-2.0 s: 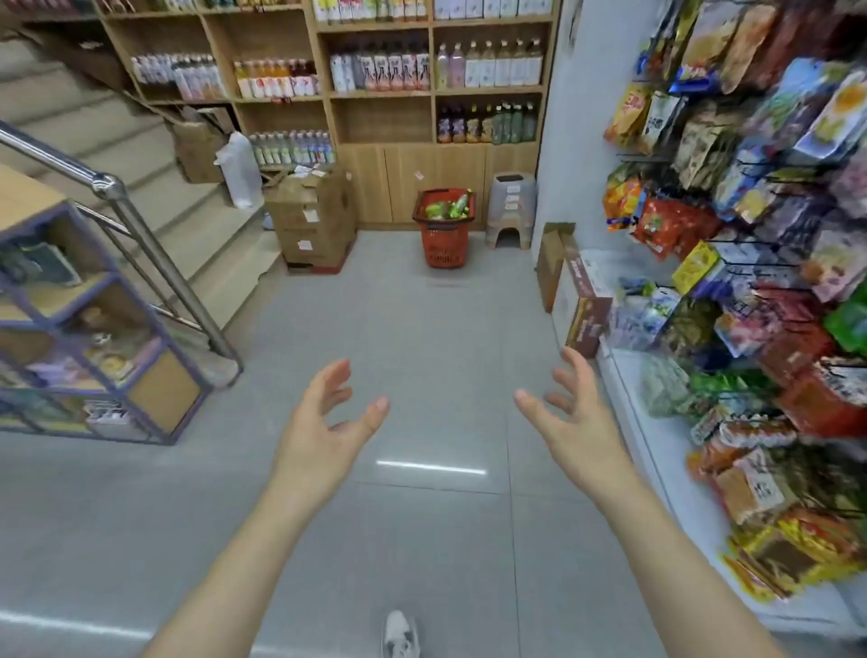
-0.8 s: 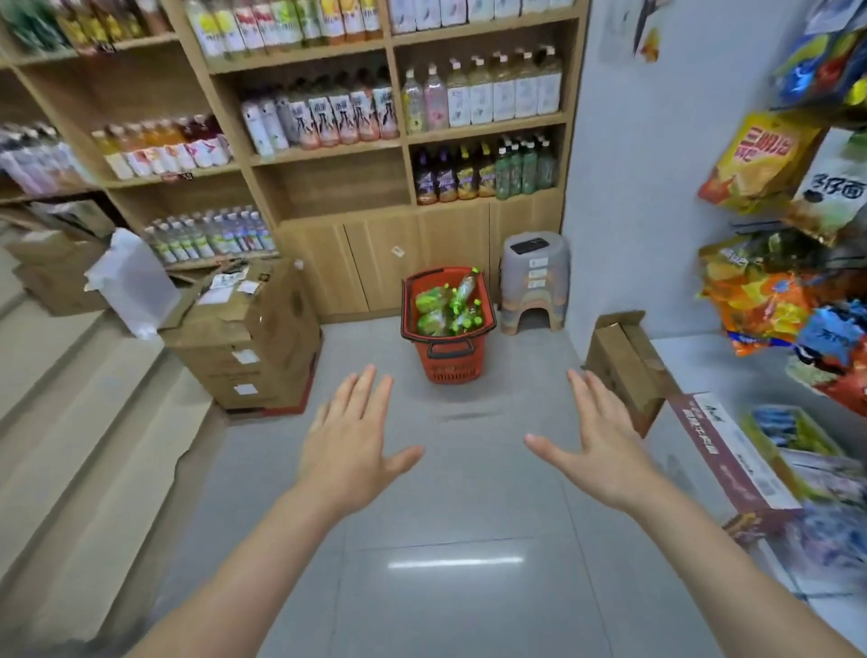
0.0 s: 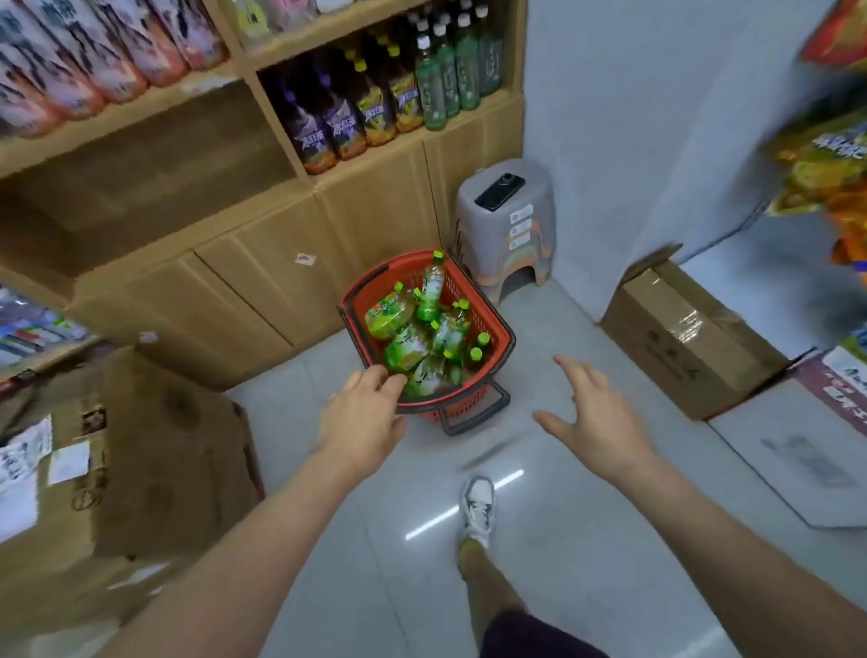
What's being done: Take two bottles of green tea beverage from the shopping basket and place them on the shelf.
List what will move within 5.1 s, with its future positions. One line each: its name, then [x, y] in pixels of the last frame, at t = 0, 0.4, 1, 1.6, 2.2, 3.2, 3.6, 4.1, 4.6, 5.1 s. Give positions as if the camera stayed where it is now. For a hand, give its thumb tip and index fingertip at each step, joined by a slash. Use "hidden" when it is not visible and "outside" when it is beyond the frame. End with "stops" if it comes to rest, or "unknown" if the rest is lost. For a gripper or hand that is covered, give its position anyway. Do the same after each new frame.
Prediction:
small green tea bottle: hidden [454, 329] [458, 344] [447, 322] [428, 333] [456, 329] [413, 305] [330, 268] [225, 216] [188, 172]
small green tea bottle: hidden [466, 337] [466, 337] [466, 337] [466, 337] [443, 311] [403, 271] [310, 249] [203, 253] [160, 204]
left hand: [403, 410]/[401, 372] [424, 339]/[433, 334] [431, 347]/[439, 347] [459, 332]/[458, 322] [420, 323]/[430, 325] [442, 272]/[437, 286] [407, 255]/[410, 233] [312, 257]/[294, 226] [201, 244]/[197, 240] [174, 215]/[148, 197]
right hand: [533, 412]/[554, 356] [476, 333]/[496, 337] [466, 349]/[479, 343] [479, 309]/[486, 304] [432, 318]/[439, 316] [463, 317]/[464, 327] [432, 283]/[411, 290] [336, 233]/[327, 250] [225, 199]/[237, 208] [182, 171]/[188, 161]

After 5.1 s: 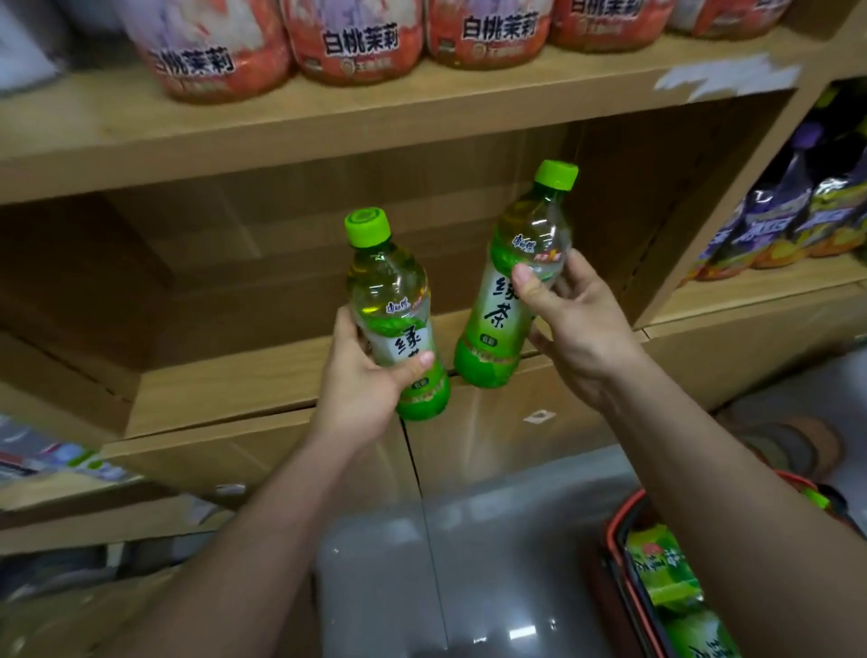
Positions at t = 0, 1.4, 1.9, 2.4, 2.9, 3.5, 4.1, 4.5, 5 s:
small green tea bottle: [513, 278] [564, 260] [569, 226] [536, 209] [509, 190] [506, 184] [537, 182] [547, 181] [551, 177]
small green tea bottle: [397, 319] [519, 230] [516, 225] [475, 229] [470, 217] [463, 186] [495, 181] [505, 182] [510, 184]
left hand: [432, 363]/[396, 312] [527, 276]/[496, 239] [518, 275]/[493, 223] [484, 244]/[457, 207] [485, 221]/[448, 165] [475, 219]/[446, 191] [508, 214]/[480, 193] [505, 219]/[489, 175] [512, 216]/[496, 167]
right hand: [511, 278]/[516, 250] [527, 305]/[589, 255] [544, 265]/[587, 240] [521, 213]/[534, 218] [498, 188]/[511, 188] [497, 195]/[501, 178] [511, 208]/[531, 173] [524, 201]/[541, 173] [533, 207]/[547, 164]

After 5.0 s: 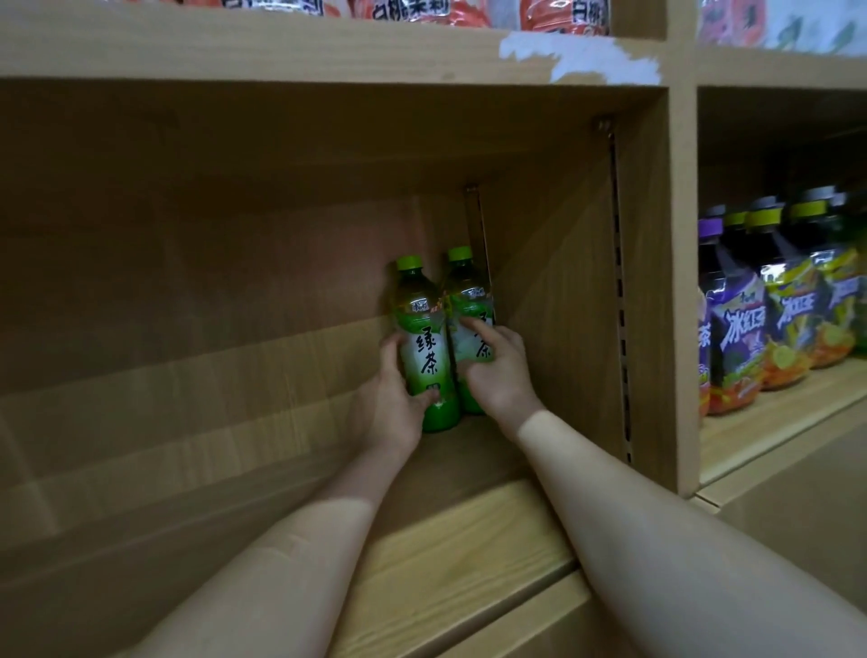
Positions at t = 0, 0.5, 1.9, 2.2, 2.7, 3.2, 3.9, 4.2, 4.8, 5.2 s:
small green tea bottle: hidden hidden outside outside outside outside outside outside [771, 653] [295, 466]
right hand: [462, 368]/[461, 319] [450, 385]/[464, 328] unknown

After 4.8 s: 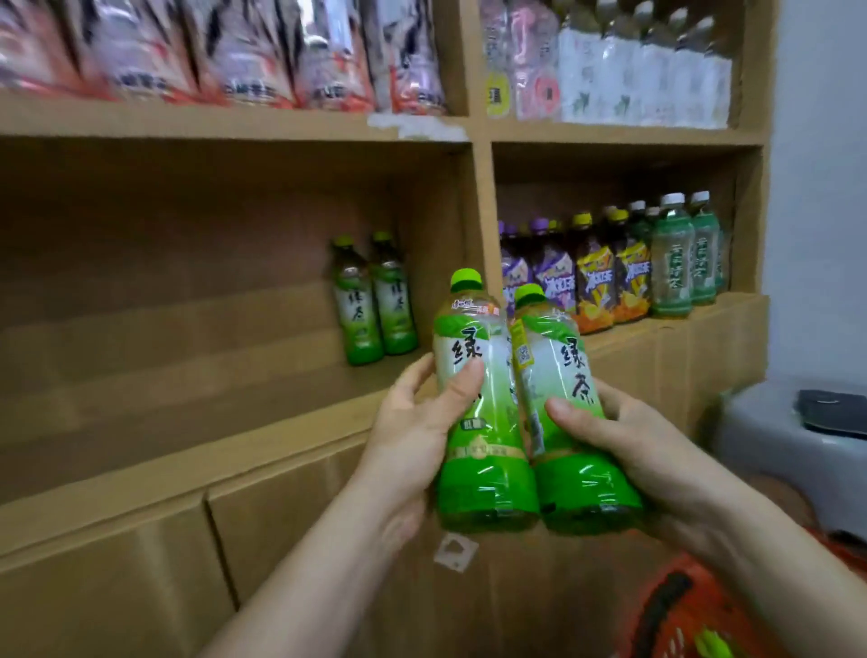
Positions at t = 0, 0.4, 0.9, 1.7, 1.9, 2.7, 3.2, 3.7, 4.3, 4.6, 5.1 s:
small green tea bottle: [566, 407] [369, 339] [312, 325] [316, 328] [336, 327] [379, 315] [401, 307] [407, 297] [405, 292] [396, 293] [396, 293]
small green tea bottle: [478, 403] [261, 346] [197, 359] [221, 335] [221, 335] [221, 335] [221, 335] [221, 335] [221, 335] [221, 335] [247, 344]
left hand: [487, 376]/[467, 356] [269, 338]/[216, 293] [211, 380]/[136, 305] [324, 386]/[311, 329] [239, 375]/[214, 321] [322, 376]/[307, 320] [416, 344]/[385, 337] [405, 331]/[394, 326] [399, 345]/[402, 308] [322, 296]/[334, 270] [244, 361]/[214, 345]
right hand: [544, 418]/[522, 389] [340, 327]/[353, 327] [275, 352]/[324, 300] [306, 382]/[330, 321] [315, 375]/[362, 289] [355, 359]/[399, 301] [406, 347]/[417, 315] [415, 324]/[421, 303] [408, 319]/[413, 296] [344, 326]/[340, 305] [243, 370]/[257, 337]

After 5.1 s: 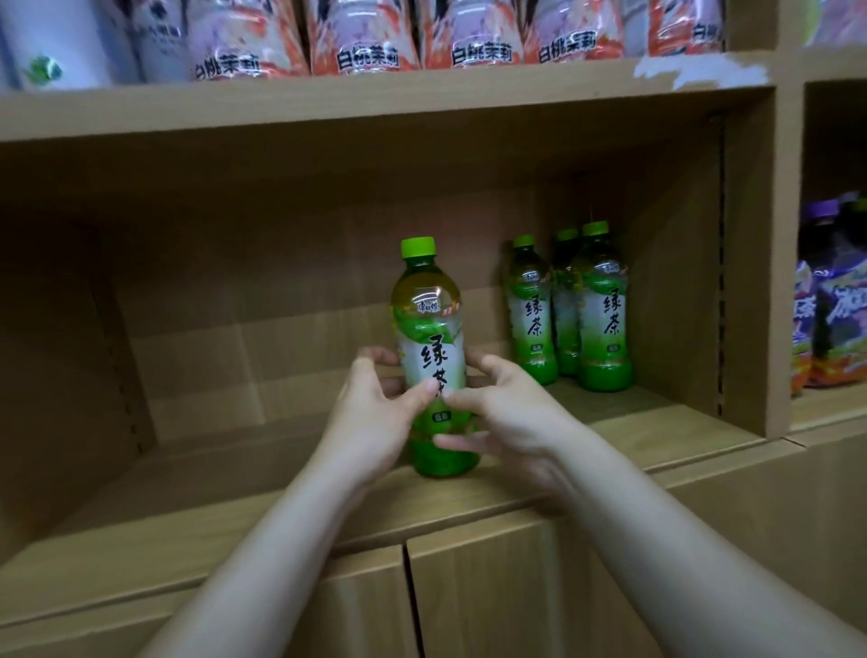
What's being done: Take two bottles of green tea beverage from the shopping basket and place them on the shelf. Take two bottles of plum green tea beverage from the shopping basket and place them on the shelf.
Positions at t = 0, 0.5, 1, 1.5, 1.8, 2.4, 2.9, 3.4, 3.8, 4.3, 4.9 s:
small green tea bottle: [432, 360] [516, 347] [543, 323] [555, 317] [554, 316] [587, 289] stops
left hand: [437, 383]/[407, 362] [535, 413]/[498, 355] [562, 368]/[531, 336] [570, 352]/[552, 352] [572, 355]/[548, 346] [721, 300]/[738, 303] outside unknown
right hand: [437, 394]/[444, 353] [535, 381]/[544, 348] [577, 379]/[581, 327] [597, 359]/[607, 309] [589, 373]/[593, 324] outside unknown

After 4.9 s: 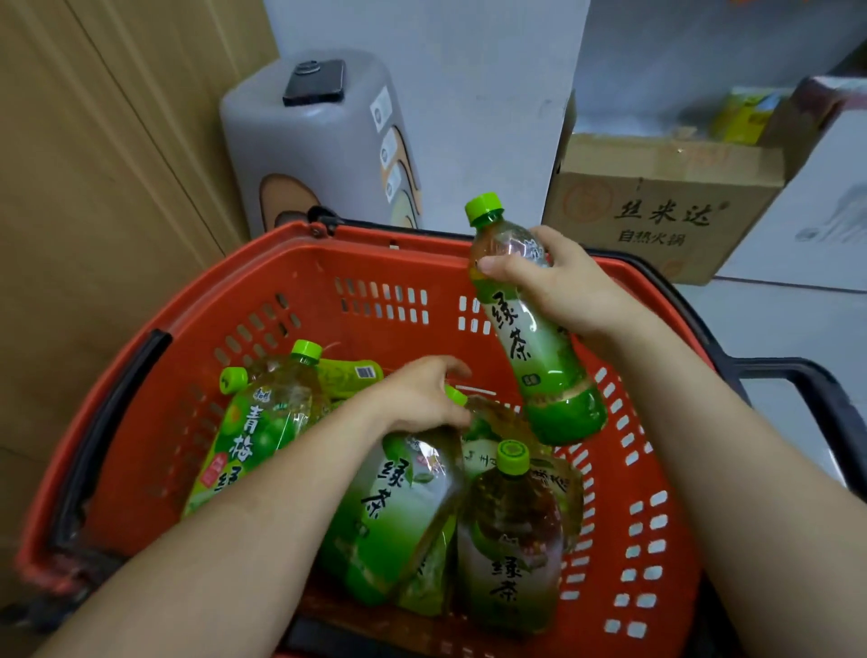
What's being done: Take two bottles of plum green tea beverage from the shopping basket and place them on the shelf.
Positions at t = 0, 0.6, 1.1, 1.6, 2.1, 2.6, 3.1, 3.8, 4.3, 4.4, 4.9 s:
small green tea bottle: [534, 323] [517, 317] [479, 343] [453, 364] [467, 375] [446, 407] [346, 429] hidden hidden hidden hidden
small plum green tea bottle: [325, 376] [325, 376] [325, 376] [327, 377] [328, 378] [338, 346] [193, 255] hidden hidden hidden hidden
large green tea bottle: [393, 502] [415, 420] [406, 388] [406, 388] [406, 388] [406, 388] hidden hidden hidden hidden hidden
large plum green tea bottle: [257, 434] [257, 434] [257, 434] [300, 469] [377, 502] [377, 502] [377, 502] hidden hidden hidden hidden
left hand: [470, 428]/[476, 382] [410, 327]/[388, 345] [317, 306]/[343, 287] [372, 398]/[353, 363] [316, 359]/[312, 331] [322, 359]/[313, 298] [127, 75]/[129, 136] unknown
right hand: [474, 261]/[489, 250] [510, 214]/[485, 249] [489, 228]/[461, 262] [457, 242]/[434, 276] [442, 252]/[423, 303] [382, 328]/[385, 338] [311, 290]/[304, 304] unknown

